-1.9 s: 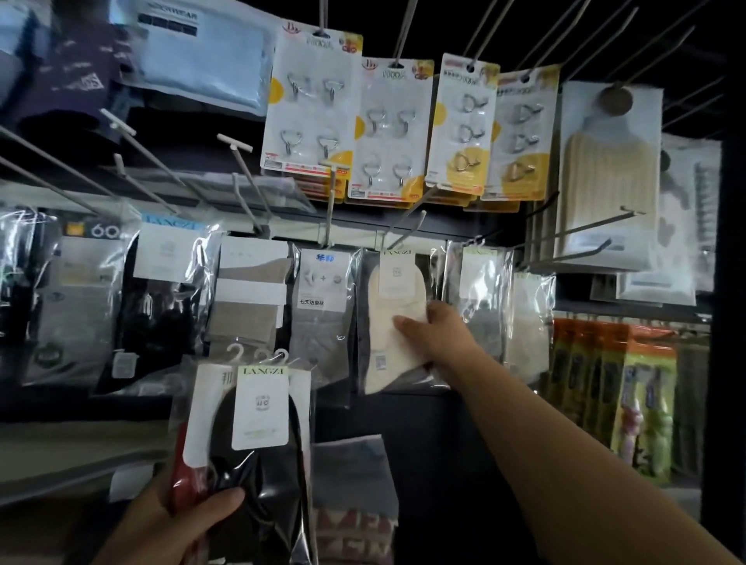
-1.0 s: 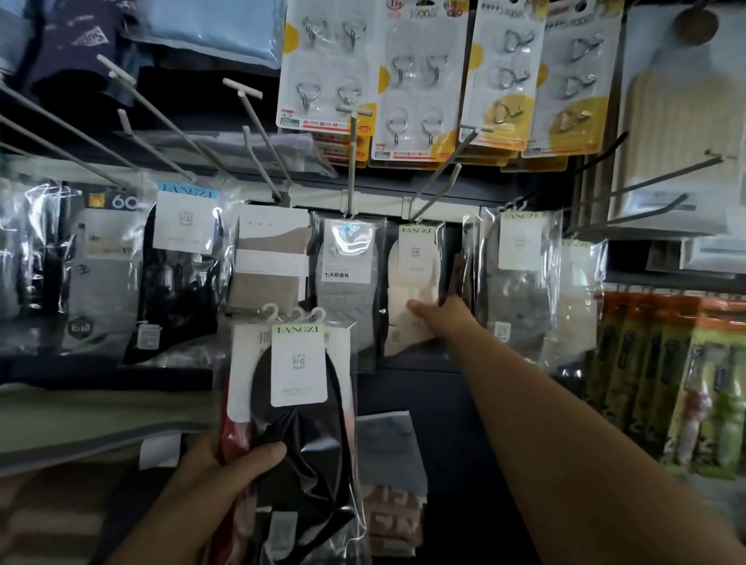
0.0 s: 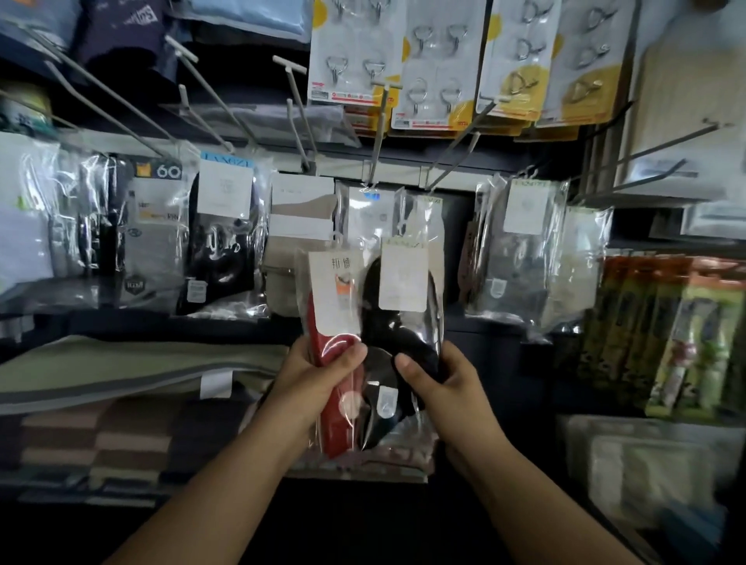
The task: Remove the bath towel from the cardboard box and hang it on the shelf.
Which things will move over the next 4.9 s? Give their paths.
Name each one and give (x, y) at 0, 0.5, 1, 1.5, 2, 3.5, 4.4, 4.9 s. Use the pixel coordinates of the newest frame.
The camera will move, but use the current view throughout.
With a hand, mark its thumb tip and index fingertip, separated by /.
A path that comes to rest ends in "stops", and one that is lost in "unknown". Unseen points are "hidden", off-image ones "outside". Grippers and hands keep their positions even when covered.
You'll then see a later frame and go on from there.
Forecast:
black socks pack: (402, 338) (446, 270) (437, 254) (423, 258) (423, 258) hidden hidden hidden
red socks pack: (336, 350) (329, 333) (321, 324) (322, 331) (351, 335) (401, 259) stops
pink socks pack: hidden (382, 328) (371, 316) (367, 325) (388, 320) (339, 334) (442, 276) (435, 260)
left hand: (369, 349)/(354, 332) (340, 330)/(324, 311) (318, 325)/(304, 305) (326, 325)/(315, 308) (368, 326)/(354, 309) (345, 329)/(342, 314) (330, 306)/(331, 307) (329, 307)/(330, 302)
right hand: (395, 361)/(400, 353) (442, 287)/(444, 284) (432, 265)/(432, 263) (420, 321)/(444, 287) (353, 364)/(367, 348) (430, 327)/(457, 299) (447, 293)/(457, 287) (440, 279)/(439, 270)

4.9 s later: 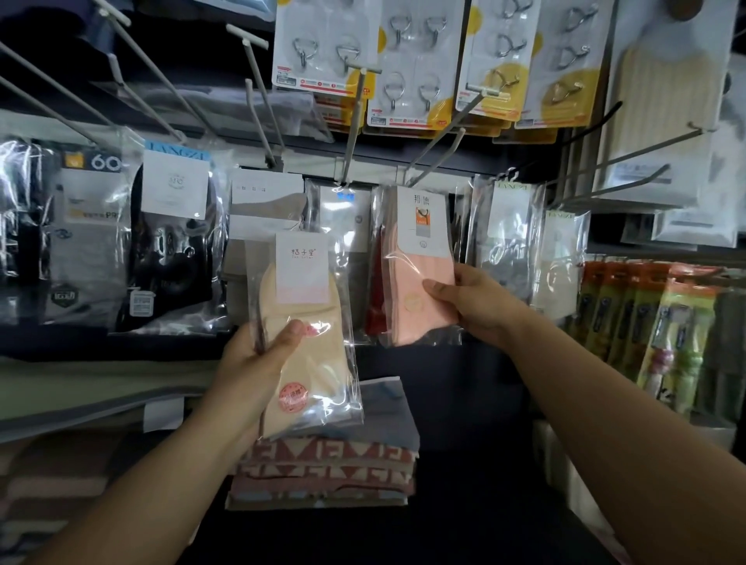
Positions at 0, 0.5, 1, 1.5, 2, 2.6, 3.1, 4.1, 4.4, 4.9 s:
pink socks pack: (420, 268) (395, 271) (395, 271) (395, 271) hidden hidden hidden hidden hidden hidden
pale yellow socks pack: (307, 332) (334, 332) (422, 282) (420, 269) (419, 262) hidden hidden hidden hidden hidden
white socks pack: hidden hidden (309, 337) (314, 338) (349, 332) (423, 265) (418, 272) hidden hidden hidden
left hand: (299, 321)/(301, 314) (333, 325)/(326, 323) (293, 318)/(298, 322) (299, 319)/(307, 323) (336, 317)/(343, 314) (310, 352)/(320, 352) (309, 373)/(319, 374) outside unknown
right hand: (421, 286)/(420, 277) (353, 347)/(376, 330) (437, 304)/(449, 303) (431, 292)/(430, 283) (359, 348)/(373, 332) (433, 270)/(437, 269) (437, 302)/(449, 295) unknown

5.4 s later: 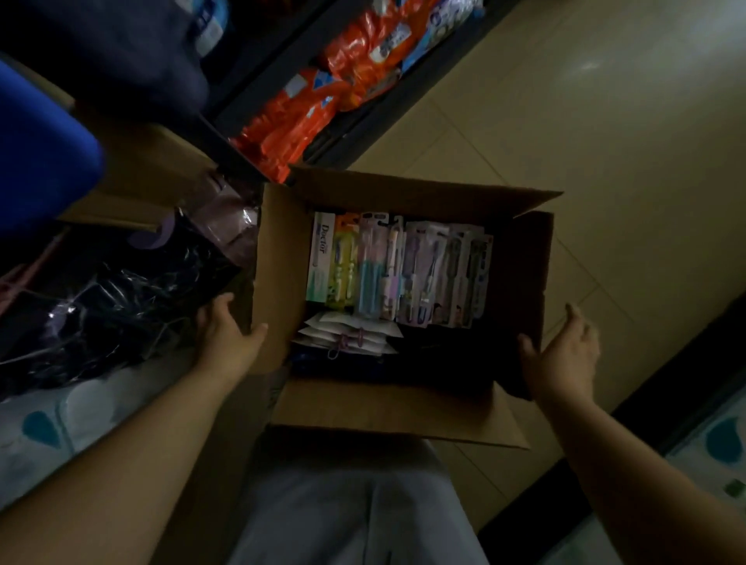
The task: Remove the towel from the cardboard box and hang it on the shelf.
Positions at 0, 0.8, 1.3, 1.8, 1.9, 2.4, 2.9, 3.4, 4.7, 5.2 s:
open cardboard box: (399, 305) (406, 305) (441, 295) (649, 159) (700, 96) outside outside outside outside outside
checkered bath towel pack with pink tag: (340, 348) (340, 348) (340, 348) (340, 348) (340, 348) (340, 348) (340, 348) (340, 348) (605, 12) outside
left hand: (264, 322)/(230, 292) (283, 292)/(273, 307) (316, 249)/(312, 269) outside outside outside outside outside outside outside
right hand: (520, 336)/(571, 302) (536, 324)/(525, 332) (587, 322)/(578, 330) outside outside outside outside outside (639, 10)/(633, 2) outside

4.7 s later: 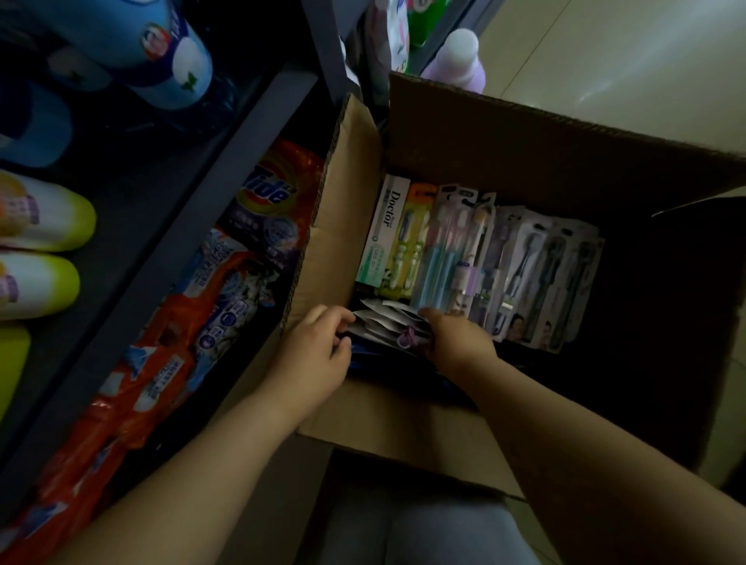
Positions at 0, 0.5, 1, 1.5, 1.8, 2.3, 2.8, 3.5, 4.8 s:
checkered bath towel pack with pink tag: (382, 338) (435, 332) (499, 285) (432, 274) (399, 321) (405, 352) (377, 391) (296, 395) (344, 314)
pink floral bath towel pack: hidden hidden hidden hidden hidden (43, 401) (144, 427) (149, 406) hidden
left hand: (347, 330)/(355, 311) (366, 341)/(365, 299) outside unknown
right hand: (420, 337)/(420, 309) (542, 327)/(543, 337) unknown

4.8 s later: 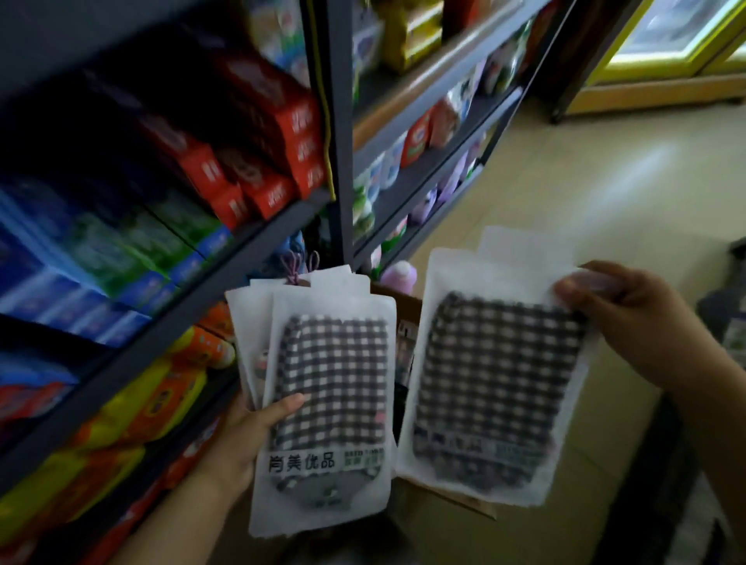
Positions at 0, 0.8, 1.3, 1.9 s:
checkered bath towel pack with pink tag: (329, 402) (328, 280) (267, 285) hidden
checkered bath towel pack: (495, 373) (473, 374) (450, 390) hidden
pink floral bath towel pack: (254, 355) (273, 292) (215, 309) hidden
left hand: (318, 391)/(295, 361) (351, 331)/(322, 297) (300, 381)/(291, 355) unknown
right hand: (554, 283)/(551, 301) (545, 249)/(557, 238) (527, 281)/(508, 267) unknown

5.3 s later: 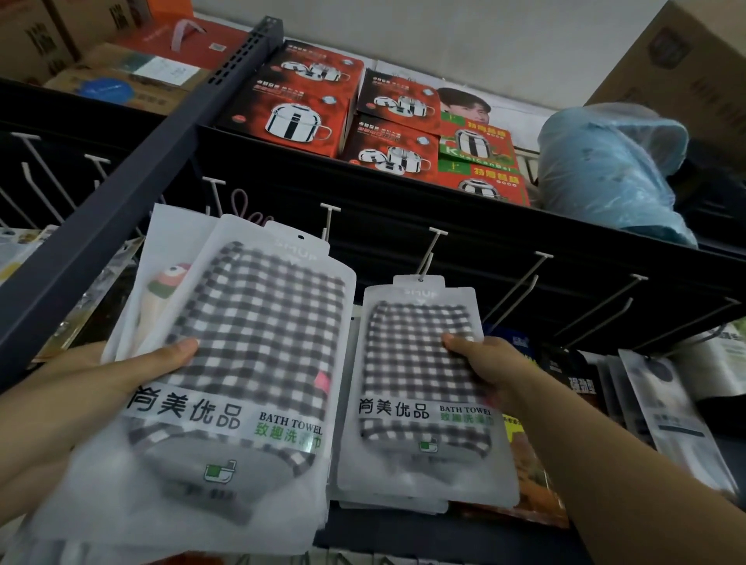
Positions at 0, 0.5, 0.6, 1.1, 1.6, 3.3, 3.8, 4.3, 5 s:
checkered bath towel pack with pink tag: hidden hidden hidden (271, 377) (371, 389) (409, 395) (394, 396) (379, 418) (379, 418)
checkered bath towel pack: (422, 390) (400, 409) (401, 410) (402, 410) hidden hidden hidden hidden hidden
pink floral bath towel pack: hidden hidden hidden (197, 320) (272, 374) hidden (227, 419) (220, 405) (273, 388)
white patterned bath towel packs: hidden hidden hidden hidden (213, 496) hidden (53, 558) (22, 493) (158, 310)
right hand: (436, 338)/(445, 353) (413, 368)/(445, 351) (414, 372)/(449, 353) (414, 377)/(445, 352) (399, 355)/(404, 361) (418, 375)/(436, 383) (408, 367)/(450, 340) (260, 219)/(276, 218) (330, 228)/(322, 255)

